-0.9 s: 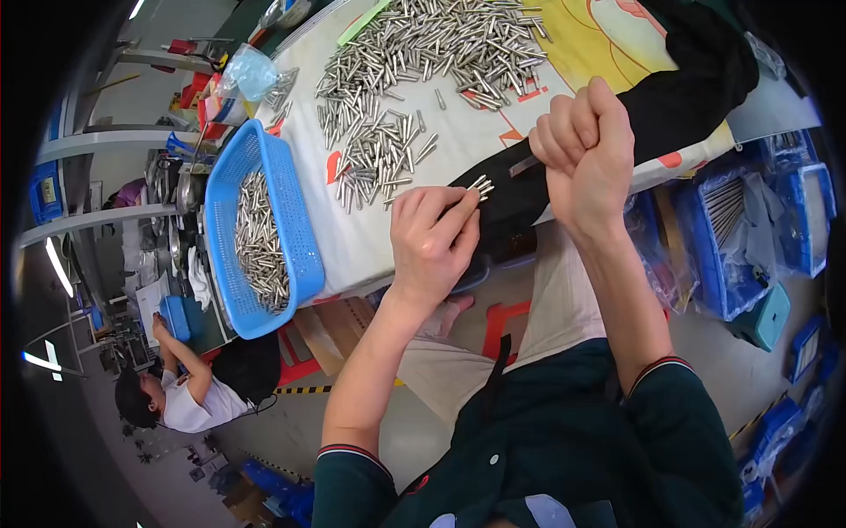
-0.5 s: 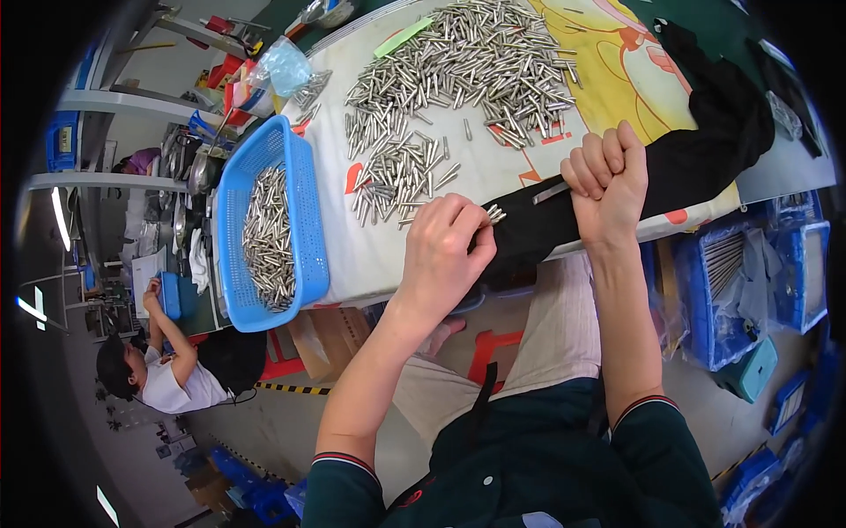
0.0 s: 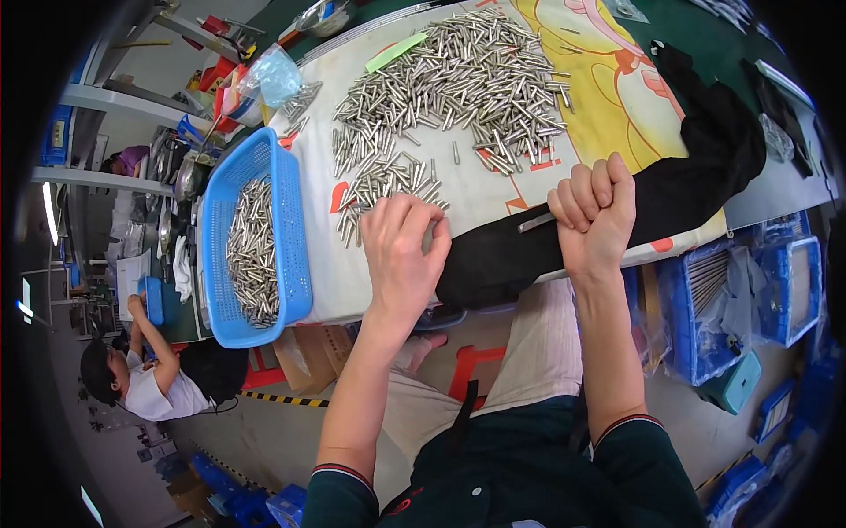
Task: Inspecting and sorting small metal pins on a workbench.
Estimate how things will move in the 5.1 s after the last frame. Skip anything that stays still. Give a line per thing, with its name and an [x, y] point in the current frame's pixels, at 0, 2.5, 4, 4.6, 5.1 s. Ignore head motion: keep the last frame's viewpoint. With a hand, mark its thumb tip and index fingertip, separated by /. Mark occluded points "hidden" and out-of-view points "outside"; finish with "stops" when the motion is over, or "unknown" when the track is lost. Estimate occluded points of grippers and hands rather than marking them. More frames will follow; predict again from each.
flat metal blade tool: hidden [536, 222] [513, 238] [509, 237] [503, 242]
small bunch of metal pins: hidden [459, 176] hidden [490, 245] [493, 247]
left hand: [431, 221]/[428, 218] [446, 181]/[442, 175] unknown

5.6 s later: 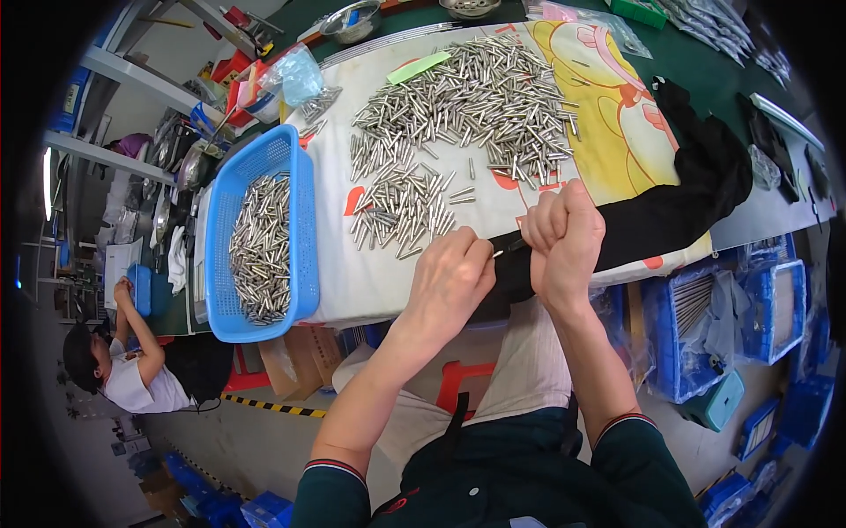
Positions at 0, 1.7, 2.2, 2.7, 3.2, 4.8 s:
flat metal blade tool: [516, 246] [555, 234] [559, 230] [520, 251] [518, 251] [518, 263]
small bunch of metal pins: hidden [465, 166] [492, 264] stops
left hand: [480, 263]/[477, 259] [447, 174]/[444, 169] [476, 271]/[477, 263] stops
right hand: [572, 181]/[564, 234] [624, 180]/[615, 218] [635, 175]/[624, 215] [585, 182]/[570, 234] [579, 177]/[566, 231] [571, 189]/[564, 245]

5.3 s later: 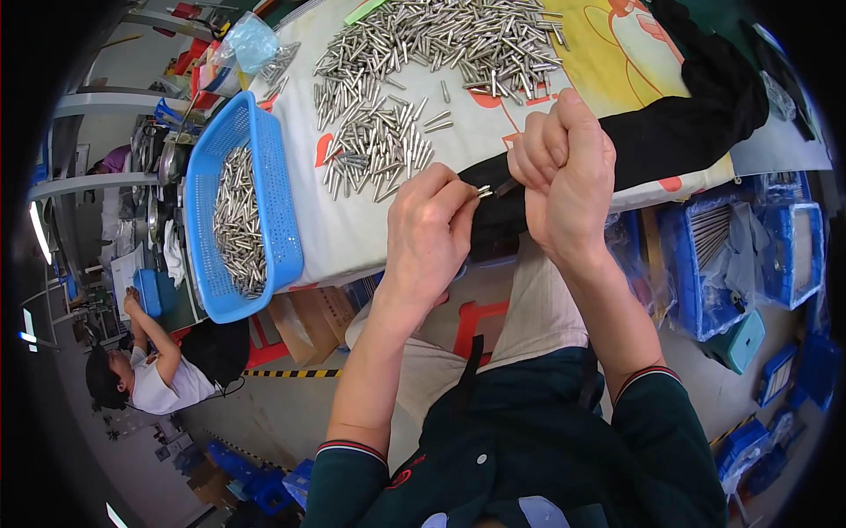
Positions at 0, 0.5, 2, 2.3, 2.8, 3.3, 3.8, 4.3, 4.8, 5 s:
flat metal blade tool: [506, 187] hidden hidden hidden hidden hidden [489, 185] hidden hidden hidden
left hand: [463, 200]/[464, 193] [463, 198]/[465, 191] [496, 105]/[505, 97] [501, 109]/[509, 103] [459, 204]/[458, 198] [462, 205]/[463, 198] [462, 206]/[462, 197] [461, 204]/[461, 199] [374, 118]/[370, 118] [396, 89]/[395, 86]

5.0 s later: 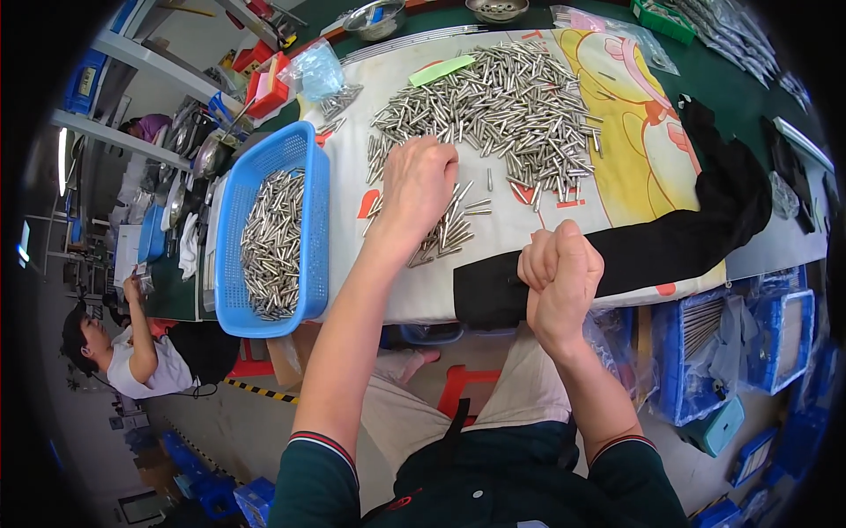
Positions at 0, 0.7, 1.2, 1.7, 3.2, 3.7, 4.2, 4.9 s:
small bunch of metal pins: hidden hidden hidden [469, 186] [492, 278] stops
left hand: [445, 164]/[445, 161] [468, 167]/[468, 163] [469, 164]/[466, 160] [449, 190]/[448, 186] [473, 283]/[476, 274] stops

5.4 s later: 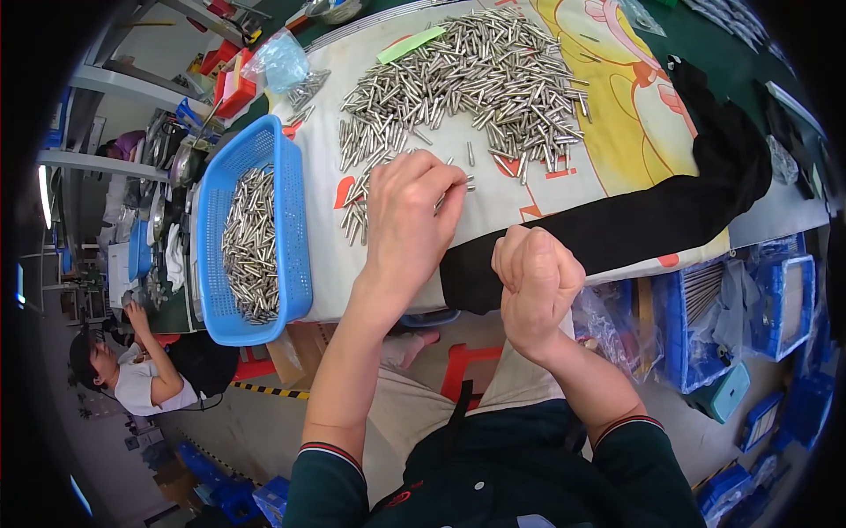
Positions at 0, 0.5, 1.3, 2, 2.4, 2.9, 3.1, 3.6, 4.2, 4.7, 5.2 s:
small bunch of metal pins: hidden hidden [492, 168] [496, 170] [476, 245] [480, 256] stops
left hand: [452, 190]/[452, 186] [495, 174]/[489, 170] [475, 174]/[471, 172] [474, 172]/[474, 168] [450, 251]/[453, 248] [462, 265]/[460, 260] stops
right hand: [534, 233]/[519, 284] [534, 236]/[519, 285] [531, 245]/[516, 289] [538, 245]/[520, 292] [563, 212]/[540, 266] [583, 178]/[561, 239] unknown

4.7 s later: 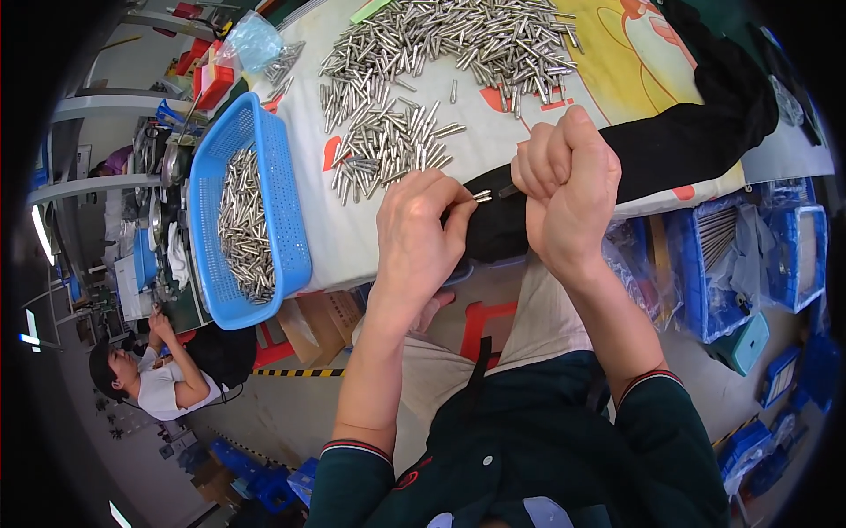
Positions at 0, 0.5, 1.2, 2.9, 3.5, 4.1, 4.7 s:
flat metal blade tool: [508, 191] [501, 194] hidden hidden hidden [515, 173] [501, 173]
left hand: [462, 207]/[457, 207] [459, 205]/[456, 203] [463, 210]/[456, 208] [410, 141]/[409, 137] [488, 115]/[488, 106] [467, 190]/[464, 185] [469, 190]/[467, 185]
right hand: [577, 109]/[565, 177] [575, 109]/[562, 178] [530, 132]/[525, 196] [594, 122]/[576, 184] [593, 123]/[576, 180] [586, 97]/[572, 165] [560, 90]/[554, 154]

